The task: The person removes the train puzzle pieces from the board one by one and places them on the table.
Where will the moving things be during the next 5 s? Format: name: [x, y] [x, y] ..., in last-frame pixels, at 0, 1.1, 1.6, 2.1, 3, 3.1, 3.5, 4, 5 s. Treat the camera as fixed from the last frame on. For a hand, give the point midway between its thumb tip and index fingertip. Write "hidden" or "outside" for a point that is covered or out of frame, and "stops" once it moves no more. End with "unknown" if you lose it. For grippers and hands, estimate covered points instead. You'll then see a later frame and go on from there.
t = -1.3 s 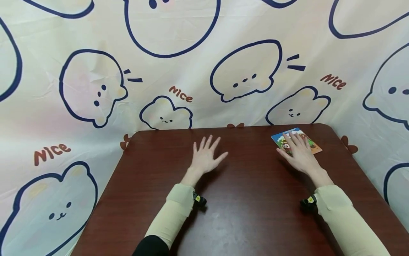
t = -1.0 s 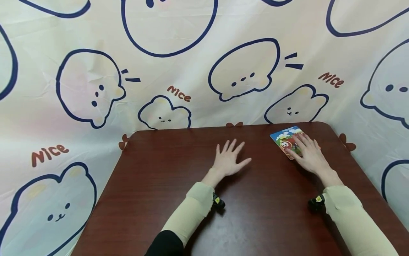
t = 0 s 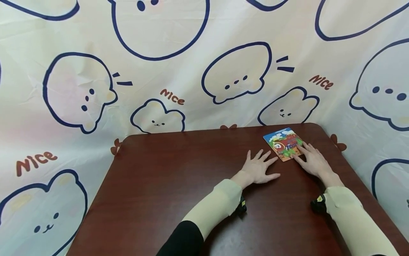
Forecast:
train puzzle board: [285, 144] [268, 149] [255, 155] [245, 160] [220, 164] stops
left hand: [275, 165] [262, 176] unknown
right hand: [291, 150] [273, 157] [261, 164] [250, 170] [225, 180] [223, 182] [224, 178] [231, 159] [220, 159]

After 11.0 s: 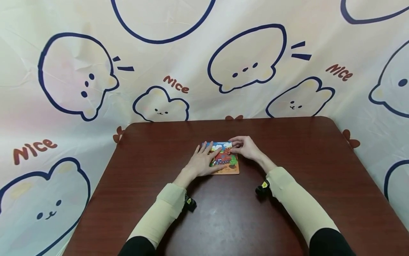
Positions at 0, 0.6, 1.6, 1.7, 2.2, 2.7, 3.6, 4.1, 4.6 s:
corner puzzle piece with cloud and red tab: [233, 145] [236, 144] [264, 142] [266, 142] [272, 145] [270, 148] stops
right hand: [225, 146] [233, 143] [260, 141] [263, 141] [269, 144] [268, 146] [266, 142] [235, 143] [221, 146]

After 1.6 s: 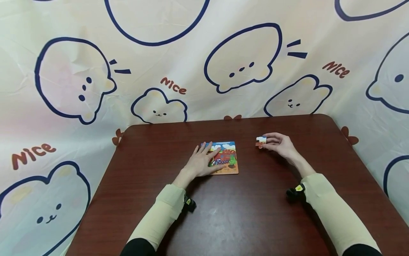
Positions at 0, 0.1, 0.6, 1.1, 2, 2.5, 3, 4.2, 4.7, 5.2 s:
corner puzzle piece with cloud and red tab: [261, 142] [263, 142] [270, 144] [268, 147] stops
blue sky edge puzzle piece with side tabs: hidden hidden hidden hidden [217, 149] [217, 149] [217, 149] [217, 149] [218, 147] [239, 142]
right hand: [259, 140] [261, 140] [267, 143] [267, 145] [264, 141] [234, 143] [219, 146] [212, 148] [215, 146] [236, 141]

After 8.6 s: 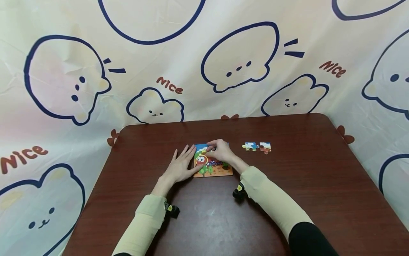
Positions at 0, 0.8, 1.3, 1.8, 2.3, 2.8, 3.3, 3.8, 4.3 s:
blue and green corner puzzle piece: [201, 149] [202, 150] [202, 150] [202, 150] [212, 144] [230, 144] [239, 145] stops
right hand: [201, 149] [200, 150] [199, 149] [200, 148] [210, 142] [229, 142] [236, 143] stops

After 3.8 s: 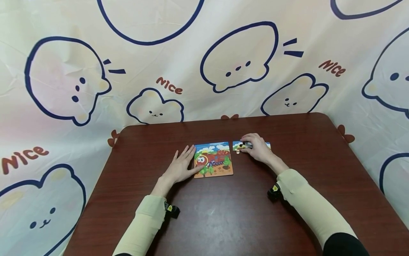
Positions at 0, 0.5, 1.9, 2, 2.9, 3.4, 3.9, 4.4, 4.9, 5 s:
red and green puzzle piece: [224, 159] [224, 159] [224, 159] [224, 159] [225, 157] [224, 157] [223, 155] [232, 154] [249, 155] [254, 156]
right hand: [237, 145] [236, 145] [218, 156] [218, 156] [216, 158] [218, 157] [219, 155] [228, 153] [248, 155] [252, 155]

